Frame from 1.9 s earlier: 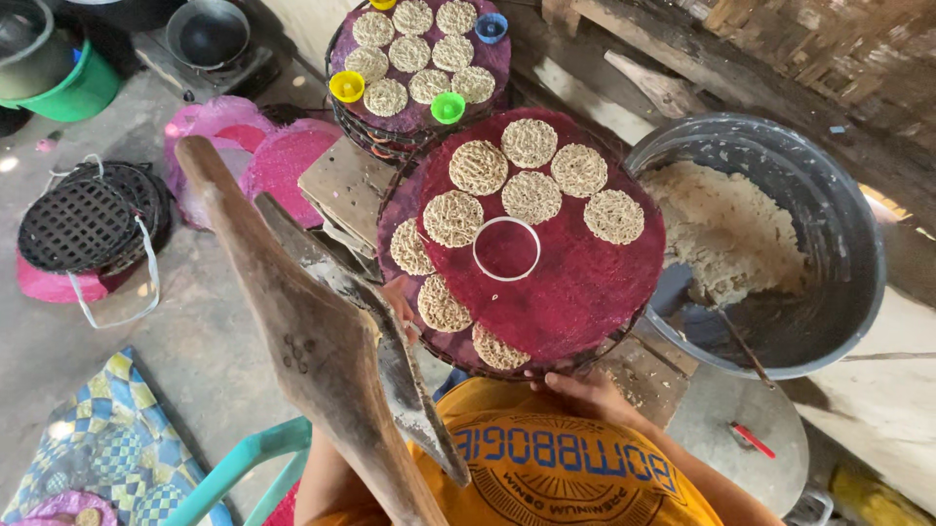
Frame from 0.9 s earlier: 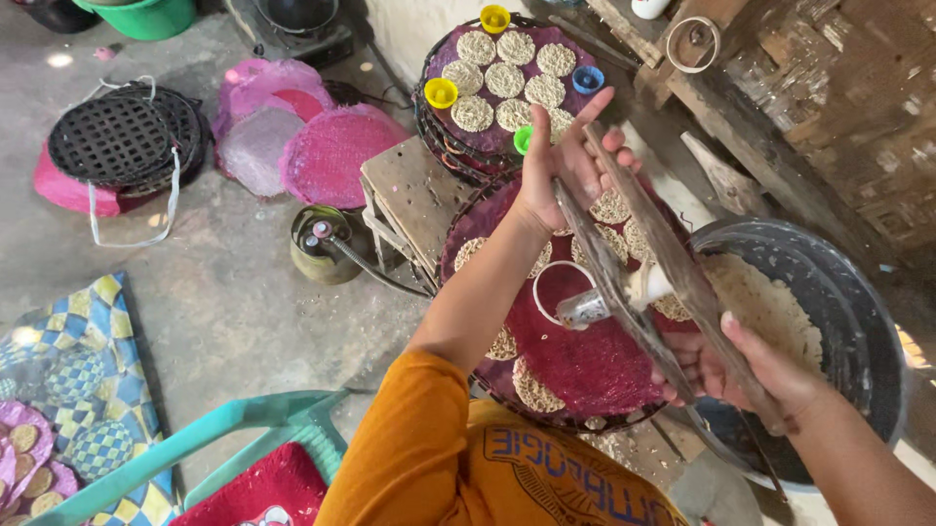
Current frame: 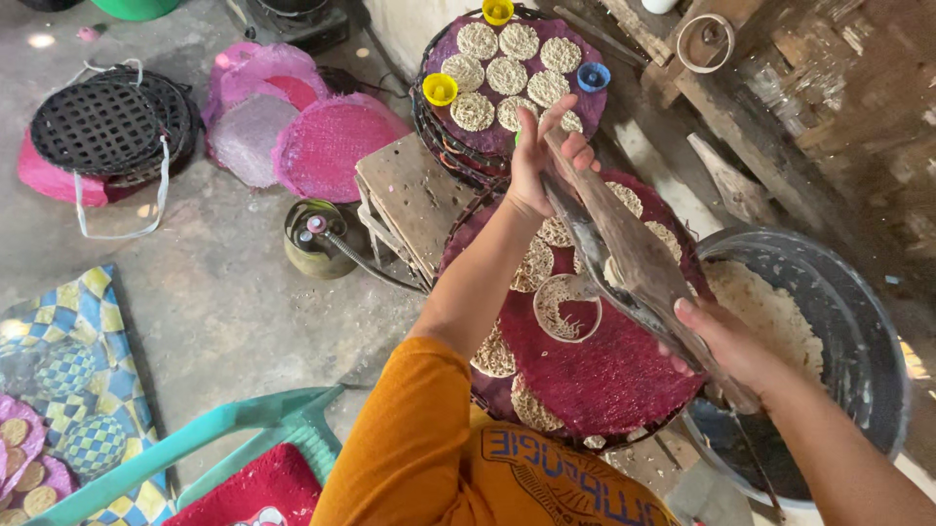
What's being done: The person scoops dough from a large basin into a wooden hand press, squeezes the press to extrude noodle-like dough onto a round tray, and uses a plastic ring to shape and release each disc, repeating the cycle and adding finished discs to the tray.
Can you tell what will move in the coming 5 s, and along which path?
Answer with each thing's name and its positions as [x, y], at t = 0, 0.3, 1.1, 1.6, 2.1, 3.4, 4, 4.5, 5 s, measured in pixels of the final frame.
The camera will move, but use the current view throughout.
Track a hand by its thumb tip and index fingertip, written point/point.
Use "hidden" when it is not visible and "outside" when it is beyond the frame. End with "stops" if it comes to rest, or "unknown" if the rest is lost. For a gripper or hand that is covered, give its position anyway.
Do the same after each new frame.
wooden press half with plunger: [641, 263] [650, 297] [642, 301] [467, 275] [337, 323] [330, 321] [333, 323] [338, 323] [467, 312]
wooden press half with metal barrel: [608, 281] [609, 307] [612, 319] [504, 339] [401, 357] [391, 350] [393, 355] [397, 355] [569, 339]
white plastic ring: [567, 308] [567, 308] [567, 308] [567, 308] [562, 304] [616, 322] [613, 323] [612, 321] [630, 332]
left hand: [512, 97]/[580, 83] [525, 133]/[580, 133] [500, 130]/[570, 128] [498, 284]/[482, 246] [403, 313]/[394, 292] [411, 316]/[405, 290] [411, 321]/[406, 292] [412, 322]/[407, 292] [488, 326]/[481, 284]
right hand: [681, 305]/[662, 334] [685, 343]/[678, 375] [674, 348]/[654, 357] [603, 298]/[608, 293] [594, 296]/[603, 298] [647, 320]/[654, 319] [645, 326]/[653, 328] [645, 324]/[652, 326] [695, 308]/[702, 287]

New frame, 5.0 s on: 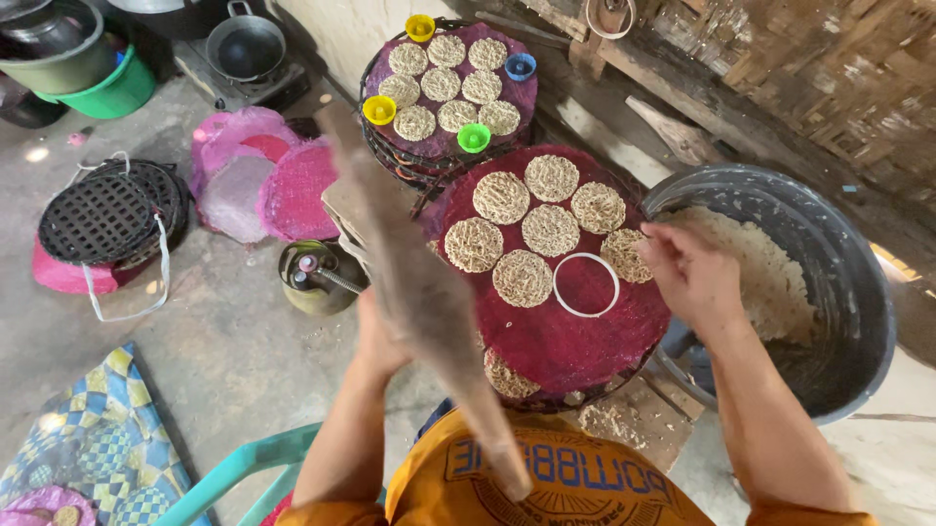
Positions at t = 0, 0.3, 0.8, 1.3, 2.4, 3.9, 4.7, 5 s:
wooden press half with plunger: [427, 300] [687, 244] [895, 382] [834, 303] [698, 304] [720, 319] [734, 313] [737, 312]
wooden press half with metal barrel: [528, 304] [632, 269] [622, 291] [624, 258] [527, 287] [557, 288] [574, 272] [573, 274]
long wooden-handled spatula: hidden hidden hidden [766, 389] [811, 370] [846, 405] [793, 401] [831, 395]
left hand: [448, 307]/[436, 271] [604, 297]/[598, 278] [629, 315]/[630, 293] [698, 286]/[705, 257] [591, 311]/[568, 282] [621, 326]/[606, 294] [632, 316]/[622, 283] [633, 318]/[625, 284]
right hand: [641, 249]/[648, 230] [650, 254]/[683, 204] outside [721, 346]/[726, 328] [775, 364]/[769, 361] [805, 414]/[803, 413] [765, 417]/[765, 419] [795, 412]/[793, 410]

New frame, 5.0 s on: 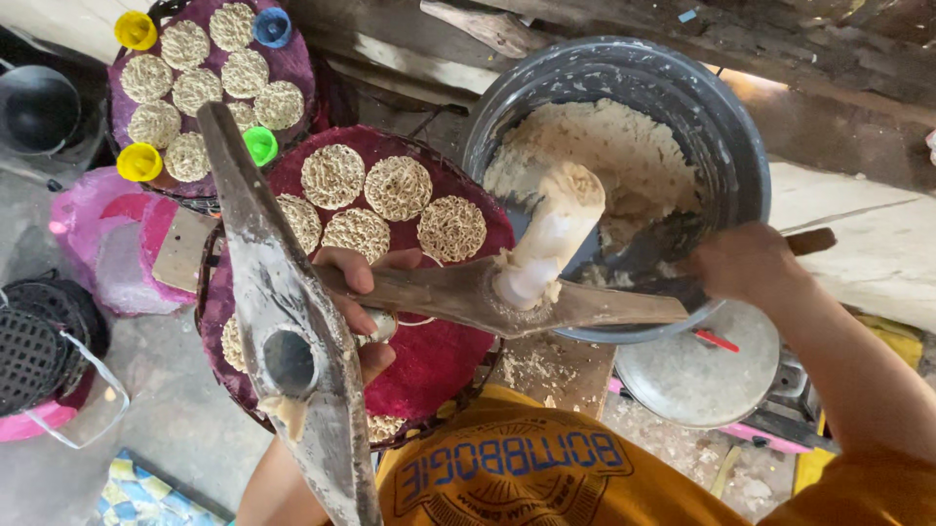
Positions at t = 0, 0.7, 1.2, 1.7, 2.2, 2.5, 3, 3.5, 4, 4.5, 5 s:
wooden press half with plunger: [519, 292] [522, 301] [505, 325] [562, 352] [560, 324] [535, 303] [557, 318] [547, 307] [544, 310] [553, 289] [557, 303]
wooden press half with metal barrel: [290, 358] [298, 362] [287, 370] [536, 299] [533, 262] [495, 231] [537, 242] [519, 234] [520, 232] [511, 213] [498, 195]
long wooden-handled spatula: [724, 260] [675, 280] [707, 289] [743, 269] [788, 311] [716, 333] [782, 326] [701, 323] [716, 292] [639, 285] [620, 324]
scooped lump of dough: hidden hidden [589, 294] [598, 239] [526, 275] [495, 189] [541, 246] [510, 216] [520, 220] [513, 195] [499, 178]
left hand: [405, 353]/[366, 331] [410, 357]/[375, 338] [400, 367]/[360, 347] [542, 316]/[544, 258] [531, 256]/[523, 216] [504, 221]/[501, 205] [528, 247]/[521, 217] [521, 232]/[508, 199] [513, 231]/[506, 210] [520, 216]/[501, 186] [515, 215]/[508, 190]
right hand: [705, 281]/[704, 277] [656, 293]/[659, 288] [695, 293]/[691, 285] [787, 274]/[741, 249] [659, 290]/[601, 251] [768, 280]/[726, 240] [649, 284]/[611, 259] [714, 275]/[753, 225] [659, 269]/[655, 237] [656, 266]/[658, 242] [624, 295]/[633, 271]

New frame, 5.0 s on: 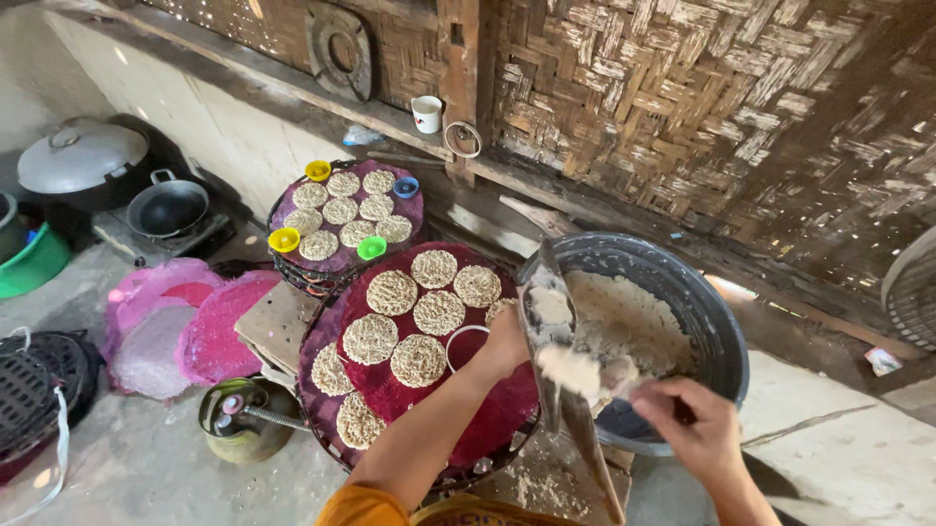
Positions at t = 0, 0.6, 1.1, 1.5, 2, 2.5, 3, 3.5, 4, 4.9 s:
wooden press half with plunger: [582, 416] [558, 406] [542, 416] [557, 353] [528, 347] [604, 344] [588, 358] [533, 352] [562, 324] [568, 320]
wooden press half with metal barrel: [546, 319] [514, 315] [419, 344] [435, 363] [466, 354] [485, 369] [490, 364] [486, 367] [468, 357] [513, 349]
long wooden-handled spatula: [643, 392] [695, 365] [668, 414] stops
scooped lump of dough: [548, 307] [516, 309] [419, 344] hidden hidden hidden hidden hidden hidden hidden
left hand: [557, 335]/[553, 318] [535, 322]/[536, 307] [458, 359]/[431, 269] [450, 384]/[450, 347] [456, 375]/[451, 357] [494, 395]/[493, 364] [491, 389]/[494, 359] [502, 389]/[496, 366] [411, 313]/[452, 219] [428, 227]/[463, 211]
right hand: [643, 389]/[649, 376] [689, 379]/[694, 366] [577, 403]/[521, 387] [544, 405]/[571, 295] [518, 428]/[537, 342] [593, 391]/[640, 293] [566, 421]/[604, 334] [524, 423]/[542, 336] [602, 405]/[518, 395] [616, 364]/[574, 381]

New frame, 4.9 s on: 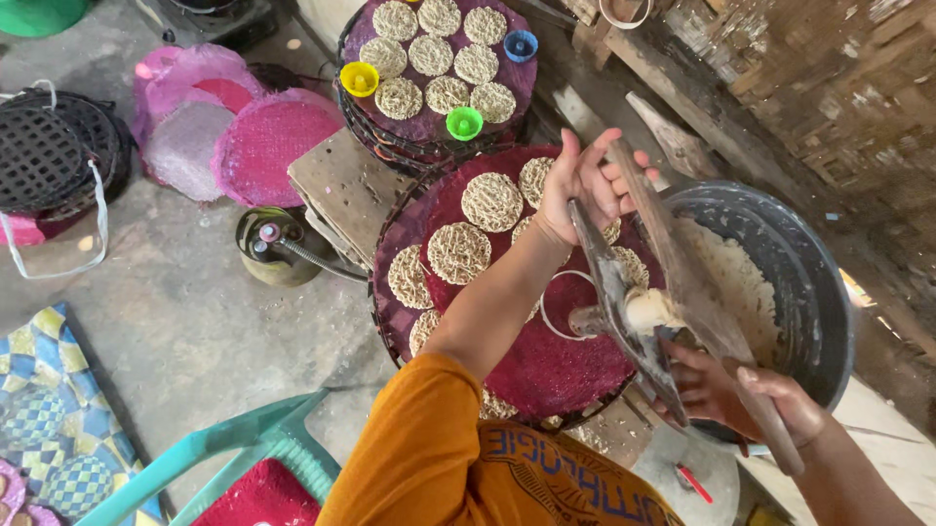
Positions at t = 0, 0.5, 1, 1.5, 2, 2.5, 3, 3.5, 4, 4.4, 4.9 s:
wooden press half with plunger: [702, 304] [655, 283] [674, 303] [641, 295] [713, 274] [400, 297] [367, 304] [378, 307] [372, 305] [358, 301] [348, 302]
wooden press half with metal barrel: [617, 310] [597, 289] [625, 310] [598, 295] [647, 273] [456, 336] [431, 338] [440, 342] [435, 345] [425, 348] [418, 349]
white plastic ring: [572, 305] [572, 305] [572, 305] [572, 305] [572, 305] [572, 305] [571, 306] [567, 304] [589, 305] [592, 365] [561, 370]
left hand: [565, 125]/[624, 119] [526, 105]/[577, 105] [565, 135]/[599, 141] [541, 121]/[572, 132] [608, 257]/[643, 226] [454, 301]/[458, 260] [433, 299]/[440, 263] [437, 297]/[444, 262] [433, 300]/[441, 265] [430, 301]/[440, 267] [424, 297]/[439, 266]
right hand: [741, 374]/[657, 350] [695, 359]/[643, 329] [712, 390]/[677, 392] [669, 377]/[650, 368] [715, 373]/[677, 330] [599, 283]/[584, 269] [601, 289]/[591, 281] [595, 299]/[606, 302] [625, 307]/[631, 310] [622, 364]/[633, 364] [593, 365]/[600, 368]

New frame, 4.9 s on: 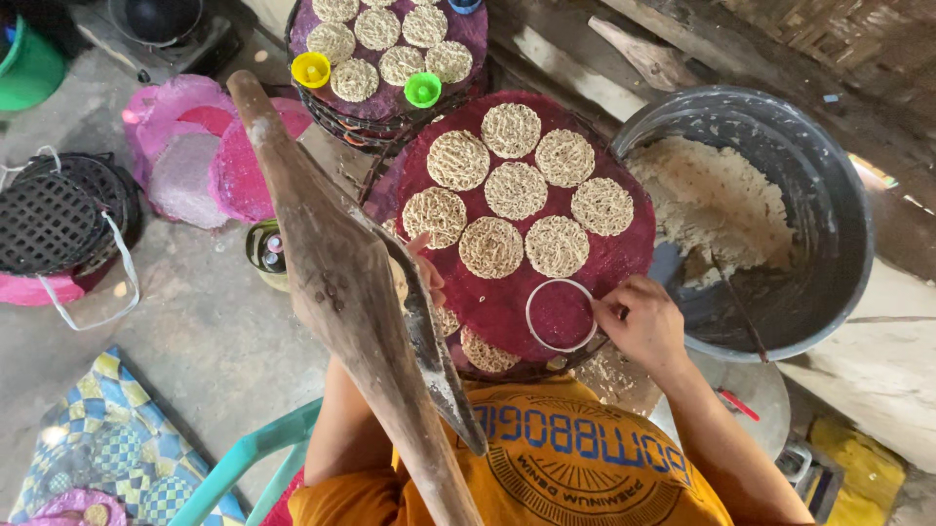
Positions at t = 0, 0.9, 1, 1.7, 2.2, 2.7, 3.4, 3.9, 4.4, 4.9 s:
wooden press half with plunger: [339, 289] [354, 295] [384, 296] [656, 291] [659, 302] [640, 271] [623, 300] [650, 298] [400, 279] [254, 331]
wooden press half with metal barrel: [417, 321] [429, 325] [447, 327] [595, 306] [619, 318] [604, 291] [584, 300] [613, 308] [443, 305] [326, 354]
left hand: [410, 270]/[422, 238] [407, 270]/[428, 252] [429, 280]/[440, 264] [492, 89]/[600, 76] [520, 136]/[581, 130] [508, 98]/[564, 99] [508, 123]/[557, 142] [514, 135]/[591, 142] [443, 261]/[433, 232] [351, 307]/[333, 305]
right hand: [597, 304]/[605, 305] [606, 293]/[617, 294] [611, 298]/[618, 285] [718, 344]/[638, 353] [716, 338]/[672, 375] [699, 317]/[681, 362] [674, 349]/[666, 385] [704, 367]/[673, 375] [634, 289]/[642, 286] [601, 306]/[611, 309]

